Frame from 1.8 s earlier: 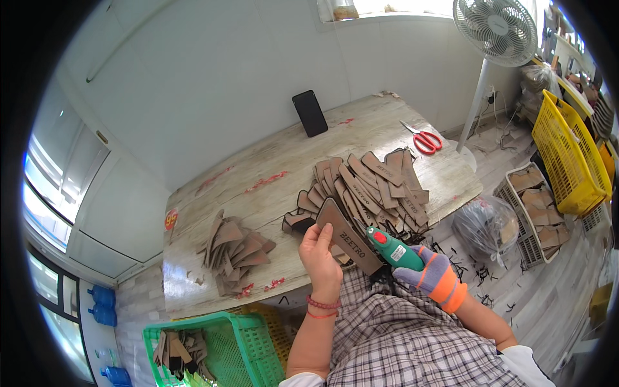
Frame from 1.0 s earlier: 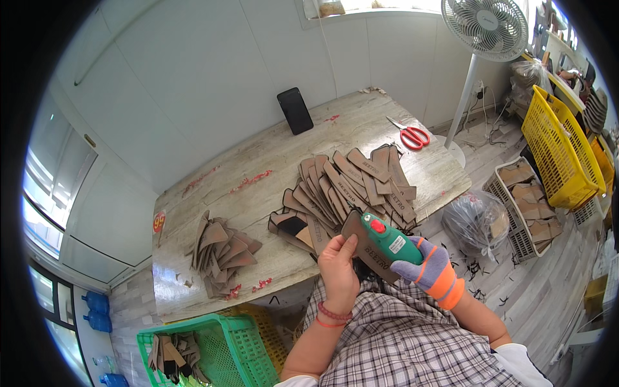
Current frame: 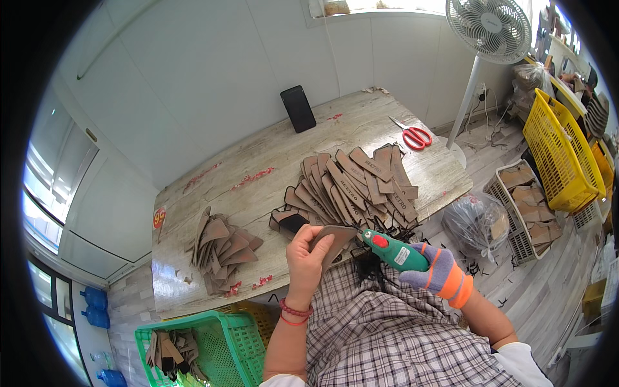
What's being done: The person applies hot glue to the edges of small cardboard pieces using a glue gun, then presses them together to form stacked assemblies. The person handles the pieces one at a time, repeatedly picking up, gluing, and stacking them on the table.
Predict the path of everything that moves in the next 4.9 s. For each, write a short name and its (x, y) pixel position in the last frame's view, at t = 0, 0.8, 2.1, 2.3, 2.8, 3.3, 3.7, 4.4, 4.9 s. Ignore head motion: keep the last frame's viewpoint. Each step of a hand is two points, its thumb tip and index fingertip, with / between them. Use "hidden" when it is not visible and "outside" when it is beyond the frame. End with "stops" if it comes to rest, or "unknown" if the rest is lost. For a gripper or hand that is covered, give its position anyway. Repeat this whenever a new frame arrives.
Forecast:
green electric hand tool: (395, 253) (389, 261) (381, 260) (382, 259) (385, 249) (395, 238) (397, 239) (398, 248) (398, 257)
brown printed flat piece: (335, 242) (335, 254) (205, 236) stops
brown printed flat piece: (296, 224) (296, 224) (295, 222) (307, 254) (340, 232) (368, 231) (367, 250) (340, 247) (334, 244)
left hand: (330, 236)/(332, 236) (338, 252)/(336, 248) (305, 218)/(281, 225) (295, 227)/(285, 233) (318, 224)/(314, 223) (352, 227)/(349, 228) (351, 234)/(351, 231) (333, 231)/(336, 231) (329, 237)/(327, 236)
right hand: (399, 279)/(403, 254) (397, 286)/(397, 258) (385, 282)/(391, 265) (387, 281)/(392, 263) (384, 272)/(392, 256) (396, 263)/(403, 246) (398, 265)/(404, 247) (401, 274)/(405, 253) (405, 281)/(407, 257)

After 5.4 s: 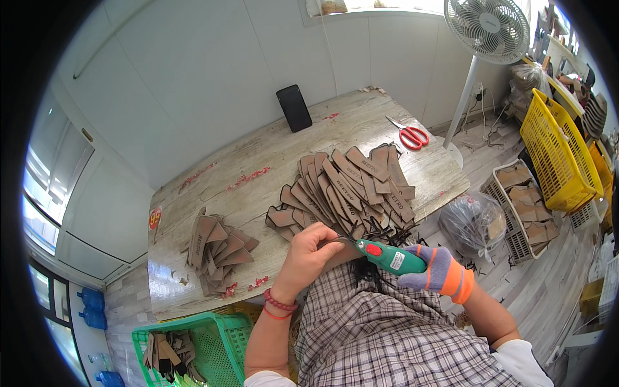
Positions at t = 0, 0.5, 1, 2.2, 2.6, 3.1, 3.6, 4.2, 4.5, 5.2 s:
green electric hand tool: (391, 257) (395, 244) (385, 257) (388, 249) (382, 250) (378, 243) (380, 237) (390, 231) (391, 235) (394, 245)
brown printed flat piece: (340, 253) (286, 211) (309, 213) (197, 240) stops
brown printed flat piece: hidden hidden (282, 219) (282, 219) (283, 219) (263, 211) (339, 219) (368, 240) (347, 242) (332, 237)
left hand: (339, 245)/(336, 243) (268, 220)/(270, 218) (333, 244)/(331, 239) (227, 210)/(230, 213) (286, 220)/(272, 225) (258, 211)/(257, 213) (317, 210)/(311, 211) (346, 225)/(346, 222) (336, 223)/(339, 219) (328, 224)/(329, 225)
right hand: (399, 281)/(400, 256) (398, 268)/(401, 251) (386, 279)/(394, 261) (391, 272)/(397, 256) (387, 272)/(393, 258) (380, 268)/(387, 250) (381, 263)/(388, 244) (391, 257)/(397, 238) (392, 261)/(398, 242) (399, 270)/(401, 252)

